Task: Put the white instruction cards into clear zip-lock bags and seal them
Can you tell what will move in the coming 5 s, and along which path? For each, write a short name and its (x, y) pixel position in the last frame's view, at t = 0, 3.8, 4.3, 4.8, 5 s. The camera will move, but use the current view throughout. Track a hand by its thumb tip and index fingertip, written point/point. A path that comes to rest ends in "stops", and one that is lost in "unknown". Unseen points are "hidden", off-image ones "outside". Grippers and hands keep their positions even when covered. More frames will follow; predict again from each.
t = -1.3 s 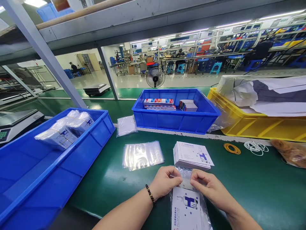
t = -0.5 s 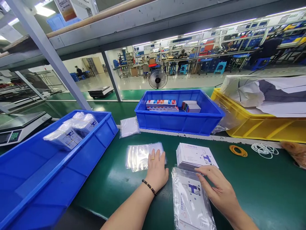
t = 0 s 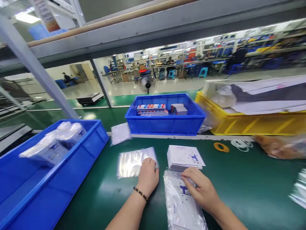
clear zip-lock bag: (139, 162) (184, 202) (183, 199) (186, 202) (186, 203)
right hand: (184, 177)/(181, 178) (177, 179)/(176, 182) (176, 185)/(171, 183) (180, 188)/(194, 194) (201, 164)/(195, 166)

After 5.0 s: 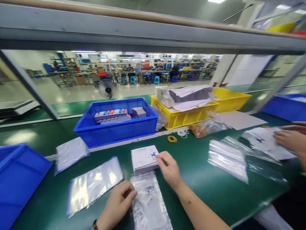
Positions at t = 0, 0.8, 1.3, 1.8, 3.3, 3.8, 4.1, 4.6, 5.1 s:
clear zip-lock bag: (149, 203) (148, 210) (145, 211) (146, 210) (145, 205) (145, 205) (145, 205) hidden hidden
white instruction card: (145, 157) (150, 159) (147, 214) (149, 217) (145, 211) (145, 211) (145, 211) hidden hidden
clear zip-lock bag: hidden hidden hidden hidden hidden (99, 181) (102, 182) (141, 206) (141, 205)
left hand: (135, 189)/(132, 198) (139, 194)/(142, 199) (140, 190)/(142, 197) (141, 188)/(138, 186) (121, 180)/(120, 167) (118, 179)/(121, 177) (119, 177)/(124, 180) (141, 188)/(143, 193) (137, 184)/(137, 193)
right hand: (157, 159)/(154, 162) (157, 154)/(160, 155) (144, 184)/(149, 192) (144, 186)/(146, 187) (147, 173)/(146, 173) (145, 178)/(144, 180) (141, 182)/(140, 188) (143, 185)/(132, 180) (139, 189)/(136, 191)

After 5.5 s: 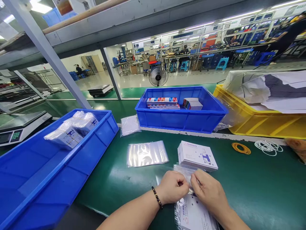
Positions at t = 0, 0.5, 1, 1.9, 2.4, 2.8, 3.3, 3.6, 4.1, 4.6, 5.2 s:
white instruction card: (198, 155) (198, 155) (198, 155) (198, 154) (203, 156) (199, 167) (191, 210) (192, 210) (190, 208) (190, 210) (194, 203)
left hand: (186, 184)/(180, 189) (178, 167)/(179, 174) (182, 180)/(179, 183) (186, 187)/(188, 191) (186, 186)/(187, 191) (186, 184)/(188, 187) (189, 181)/(189, 186) (191, 180)/(185, 173) (188, 176)/(182, 178) (187, 181)/(185, 183) (162, 165)/(165, 151)
right hand: (192, 175)/(197, 188) (193, 178)/(186, 179) (198, 180)/(209, 191) (215, 159)/(216, 155) (216, 158)/(219, 155) (213, 161)/(213, 159) (195, 186)/(200, 196) (196, 180)/(195, 183) (193, 179)/(192, 181) (189, 178)/(193, 188) (199, 173)/(194, 169)

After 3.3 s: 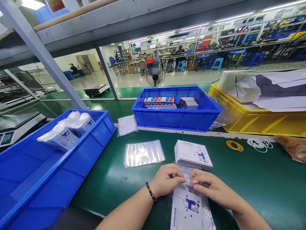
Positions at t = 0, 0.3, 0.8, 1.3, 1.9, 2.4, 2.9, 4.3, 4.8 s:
clear zip-lock bag: (188, 202) (190, 201) (188, 199) (188, 200) (189, 195) (189, 195) hidden hidden hidden
white instruction card: (187, 208) (188, 207) (186, 205) (186, 207) (189, 201) (189, 201) hidden hidden hidden
clear zip-lock bag: hidden hidden hidden hidden (143, 154) (150, 154) (184, 192) (190, 196) (189, 191)
left hand: (185, 179)/(185, 184) (187, 178)/(181, 172) (184, 174)/(179, 176) (184, 179)/(181, 181) (159, 164)/(162, 150) (162, 159)/(165, 163) (185, 182)/(185, 184) (183, 180)/(176, 186) (178, 167)/(178, 171)
right hand: (191, 183)/(196, 193) (192, 178)/(191, 181) (189, 177)/(188, 179) (185, 176)/(189, 185) (195, 171)/(189, 168) (190, 173)/(186, 174) (186, 176)/(176, 168) (191, 171)/(192, 182) (191, 174)/(186, 180)

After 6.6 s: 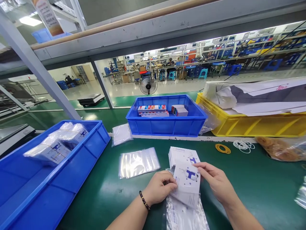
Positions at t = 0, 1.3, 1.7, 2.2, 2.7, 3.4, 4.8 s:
clear zip-lock bag: (185, 208) (182, 204) (183, 197) (183, 196) (183, 196) hidden hidden
white instruction card: (187, 182) (181, 212) (184, 203) (184, 201) (184, 201) hidden hidden
clear zip-lock bag: hidden hidden hidden (140, 162) (142, 164) (179, 200) (180, 200)
left hand: (176, 185)/(177, 189) (181, 185)/(176, 188) (173, 176)/(176, 176) (151, 170)/(155, 166) (153, 170)/(156, 168) (178, 183)/(180, 189) (170, 177)/(170, 186)
right hand: (195, 167)/(193, 170) (178, 182)/(185, 192) (183, 180)/(184, 186) (190, 174)/(187, 172) (183, 179)/(181, 181) (182, 183)/(170, 173) (178, 184)/(173, 182)

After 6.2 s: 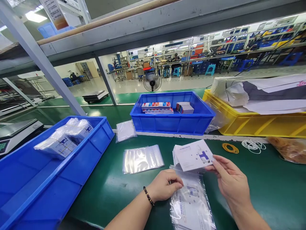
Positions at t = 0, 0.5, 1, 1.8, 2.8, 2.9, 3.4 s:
white instruction card: (195, 155) (187, 207) (190, 208) (189, 210) (192, 203) (192, 203) hidden
clear zip-lock bag: hidden hidden hidden hidden (144, 158) (147, 159) (183, 195)
left hand: (180, 185)/(184, 189) (184, 180)/(182, 186) (184, 179)/(176, 181) (186, 183)/(182, 188) (154, 165)/(160, 168) (157, 164)/(162, 167) (182, 179)/(184, 183)
right hand: (213, 159)/(212, 156) (191, 182)/(195, 191) (190, 181)/(186, 179) (184, 180)/(189, 190) (192, 174)/(189, 175) (190, 175)/(187, 177) (187, 180)/(175, 169)

